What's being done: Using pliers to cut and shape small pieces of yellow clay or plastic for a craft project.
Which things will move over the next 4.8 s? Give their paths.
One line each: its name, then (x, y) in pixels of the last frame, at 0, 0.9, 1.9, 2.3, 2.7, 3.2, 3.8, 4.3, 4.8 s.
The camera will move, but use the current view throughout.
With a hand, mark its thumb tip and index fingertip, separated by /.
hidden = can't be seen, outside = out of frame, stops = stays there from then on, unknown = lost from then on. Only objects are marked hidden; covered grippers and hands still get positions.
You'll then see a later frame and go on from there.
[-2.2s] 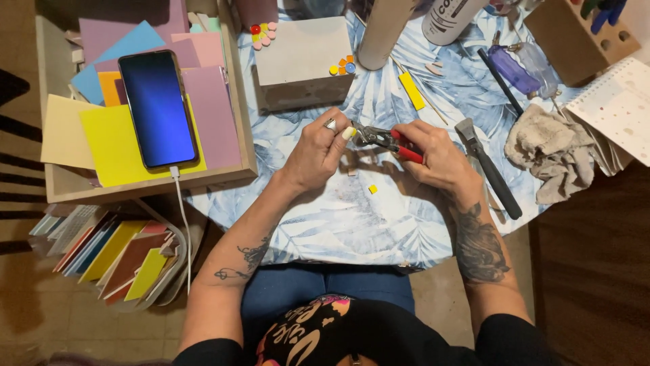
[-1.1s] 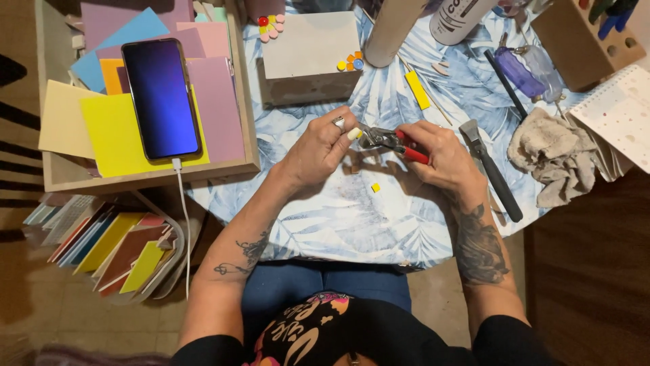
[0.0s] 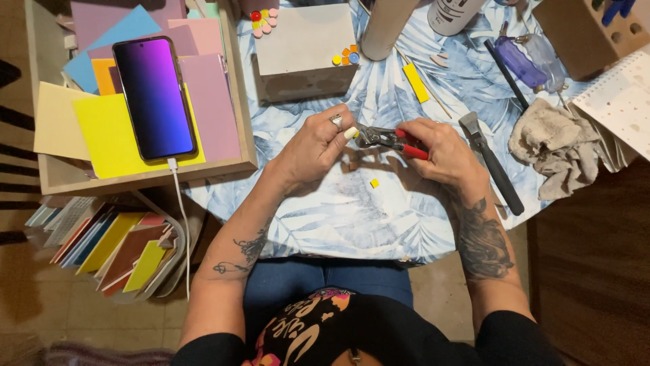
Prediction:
red-handled tile nipper pliers: (390, 139) (391, 137) (388, 151) stops
small rounded yellow tile piece: (356, 133) (356, 130) (361, 115) (361, 116) (357, 103) (353, 41) (334, 38) stops
left hand: (351, 127)/(348, 142) (351, 125)/(347, 140) (360, 121)/(365, 104) (354, 123)/(364, 104) (348, 118)/(355, 91) (349, 120)/(353, 99) (349, 126)/(357, 102) (349, 127)/(357, 105) (349, 127)/(356, 116)
right hand: (404, 156)/(394, 130) (405, 152)/(400, 136) (384, 174)/(415, 137) (370, 128)/(375, 106) (360, 104)/(360, 97) (359, 44)/(362, 36) (336, 38)/(337, 27) (339, 20)/(331, 24) (340, 22)/(334, 29)

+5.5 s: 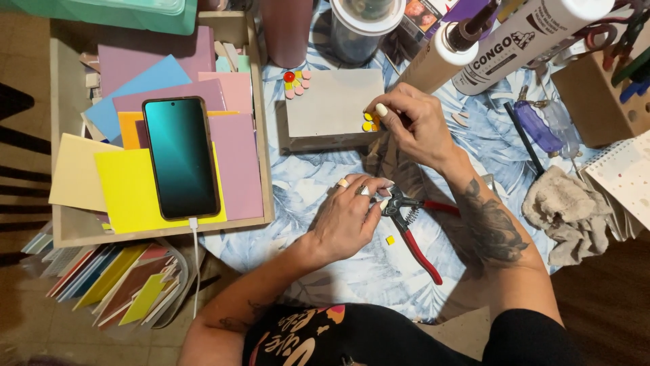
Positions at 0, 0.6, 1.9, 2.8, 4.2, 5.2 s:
red-handled tile nipper pliers: (405, 208) (405, 208) (479, 202) (438, 155) (416, 181) (420, 182)
small yellow tile piece: hidden hidden hidden (420, 168) (414, 181) (409, 184)
left hand: (379, 204)/(387, 185) (377, 204)/(388, 183) (376, 230)/(372, 215) (414, 161)/(411, 166) (404, 174)/(405, 184) (410, 184)/(399, 186)
right hand: (379, 104)/(371, 108) (379, 106)/(371, 110) (493, 245)/(489, 244) (452, 196)/(454, 175) (437, 213)/(436, 183) (444, 212)/(445, 183)

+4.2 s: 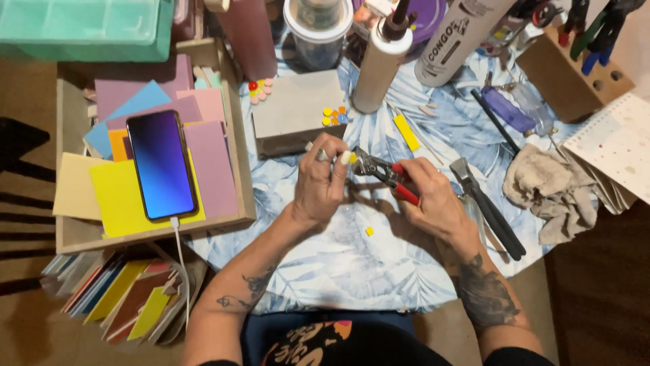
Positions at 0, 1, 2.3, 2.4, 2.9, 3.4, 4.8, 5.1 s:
small yellow tile piece: (352, 158) (355, 163) (354, 164) (354, 165) (354, 167) stops
left hand: (343, 153)/(349, 163) (356, 164)/(349, 168) (347, 157)/(345, 171) (348, 158)/(346, 173) (348, 162)/(348, 176) (348, 162)/(345, 176) (345, 167)/(352, 173) (346, 167)/(351, 172)

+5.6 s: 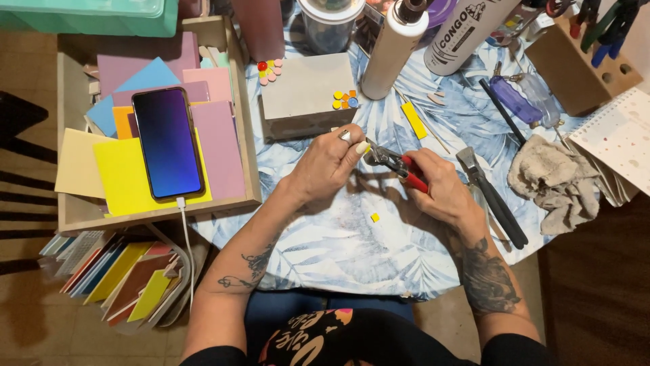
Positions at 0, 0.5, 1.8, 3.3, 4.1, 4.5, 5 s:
left hand: (362, 144)/(361, 153) (364, 143)/(362, 158) (358, 149)/(355, 161) (367, 151)/(364, 159) (364, 148)/(361, 163) (365, 148)/(364, 164) (366, 157)/(364, 166)

